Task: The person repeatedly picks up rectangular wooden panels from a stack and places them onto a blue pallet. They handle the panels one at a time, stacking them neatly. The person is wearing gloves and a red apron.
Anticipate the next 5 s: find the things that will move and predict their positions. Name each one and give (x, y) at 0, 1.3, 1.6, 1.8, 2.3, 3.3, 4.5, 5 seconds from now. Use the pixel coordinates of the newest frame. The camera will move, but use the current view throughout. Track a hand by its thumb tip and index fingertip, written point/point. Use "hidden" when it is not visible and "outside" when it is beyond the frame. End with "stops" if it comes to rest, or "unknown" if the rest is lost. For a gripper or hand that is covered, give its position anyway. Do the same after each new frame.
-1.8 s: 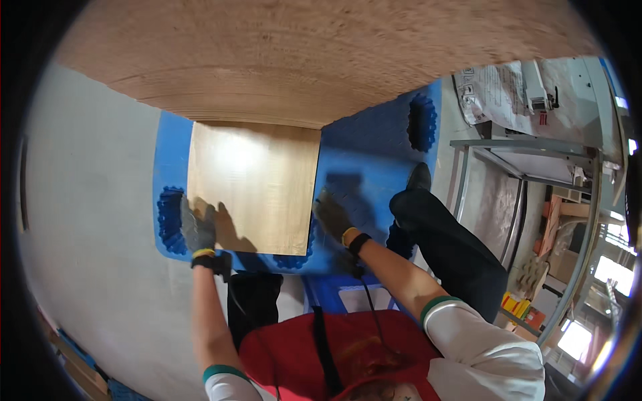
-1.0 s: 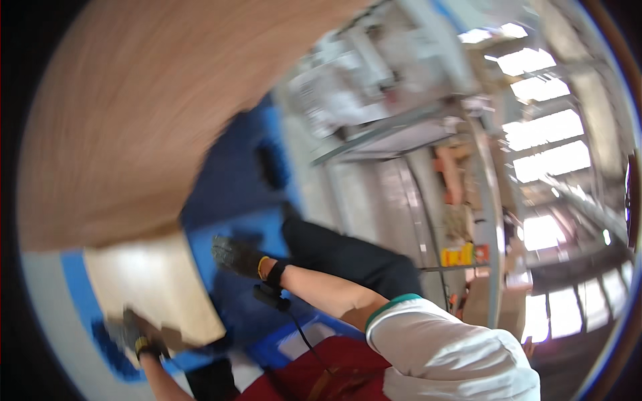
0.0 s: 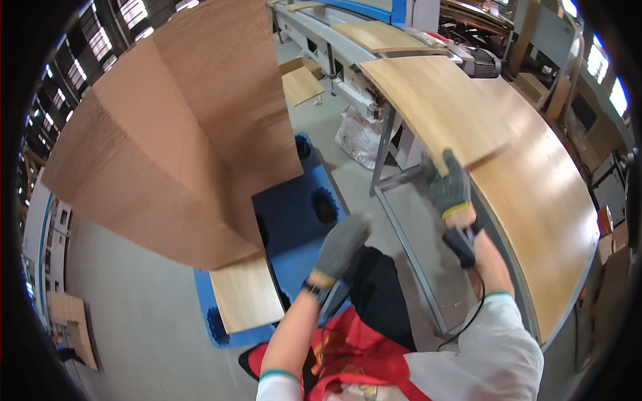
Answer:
light wooden panel: (441, 105) (235, 300) (232, 291) (237, 293) (234, 286) (230, 305) hidden hidden
light wooden panel: (381, 37) (381, 37) (381, 37) (381, 37) (381, 37) (387, 252) (229, 293) (234, 292)
left hand: (363, 240)/(367, 225) (256, 320)/(256, 323) (257, 324)/(250, 323) (261, 325)/(258, 326) (254, 282)/(255, 278) (340, 297)/(346, 289) (254, 325)/(250, 325) (244, 294)/(244, 293)
right hand: (448, 152)/(437, 150) (275, 322)/(269, 323) (325, 268)/(316, 265) (358, 237)/(351, 235) (440, 102)/(428, 99) (461, 281)/(447, 273) (310, 300)/(304, 299) (382, 228)/(372, 225)

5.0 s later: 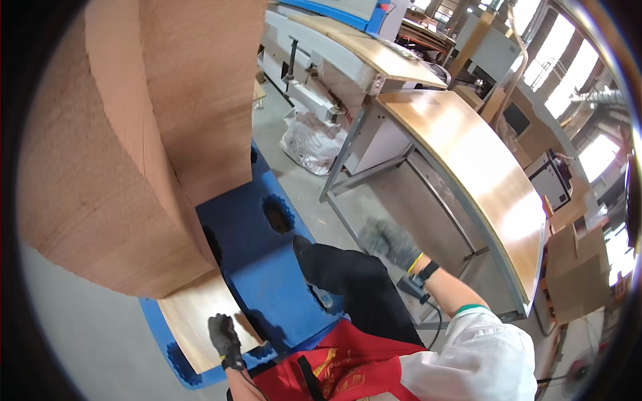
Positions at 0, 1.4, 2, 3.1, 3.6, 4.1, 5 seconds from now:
light wooden panel: (206, 321) (217, 345) (217, 345) hidden hidden hidden hidden
light wooden panel: (386, 58) (355, 271) (209, 332) (205, 321) (218, 325) stops
light wooden panel: (316, 24) (316, 24) (316, 24) hidden (447, 115) (463, 206) (208, 339)
left hand: (216, 322)/(215, 320) (293, 337)/(302, 323) (234, 360)/(235, 360) (188, 346)/(171, 348) (293, 308)/(285, 300) (398, 256)/(399, 253) (246, 359)/(242, 357)
right hand: (383, 223)/(368, 222) (428, 294)/(420, 288) (273, 341)/(263, 336) (258, 278)/(254, 269) (445, 162)/(430, 159) (449, 273)/(442, 268) (282, 330)/(269, 330)

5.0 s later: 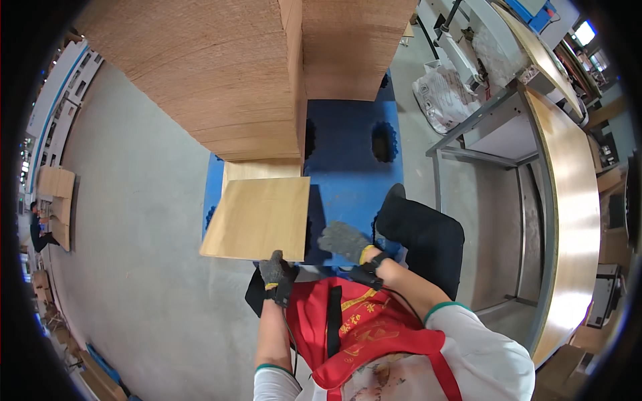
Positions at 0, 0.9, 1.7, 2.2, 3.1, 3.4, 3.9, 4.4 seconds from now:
light wooden panel: (261, 219) (265, 203) (280, 218) (280, 218) hidden hidden hidden hidden
light wooden panel: (542, 55) (542, 55) (555, 178) (484, 229) (267, 200) (264, 199) (263, 203) (258, 203)
left hand: (281, 256)/(278, 252) (296, 217)/(294, 223) (465, 242)/(472, 223) (403, 239)/(408, 234) (237, 231)/(219, 222) (228, 220)/(224, 218) (226, 218)/(217, 213) (306, 253)/(304, 249)
right hand: (332, 247)/(321, 240) (529, 209)/(510, 194) (539, 221)/(526, 210) (525, 287)/(519, 268) (305, 217)/(309, 210) (297, 207)/(306, 201) (301, 214)/(303, 208) (519, 179)/(507, 168)

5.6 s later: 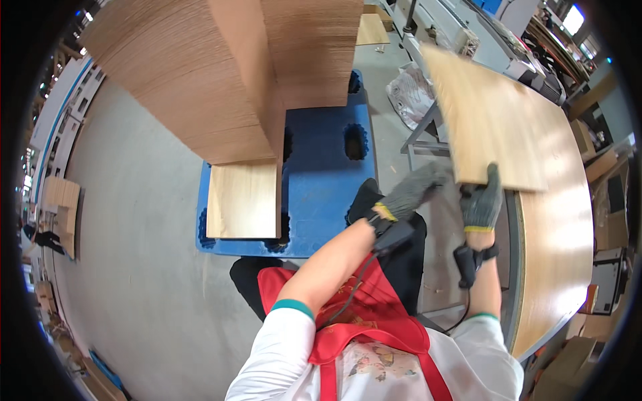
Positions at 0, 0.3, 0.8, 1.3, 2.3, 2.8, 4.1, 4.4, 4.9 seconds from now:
light wooden panel: (487, 125) (463, 177) (297, 211) (244, 209) (249, 202) (250, 203) (245, 199) stops
left hand: (436, 182)/(441, 169) (412, 223)/(414, 210) (278, 252)/(292, 246) (248, 245)/(243, 242) (221, 228)/(205, 231) (218, 229)/(213, 230) (321, 269)/(318, 266) (331, 270)/(327, 267) (332, 269)/(327, 267)
right hand: (491, 167)/(482, 164) (468, 232)/(459, 221) (329, 233)/(326, 226) (333, 244)/(329, 232) (302, 232)/(303, 223) (275, 232)/(284, 227) (335, 266)/(334, 252) (340, 262)/(340, 248) (341, 262)/(341, 250)

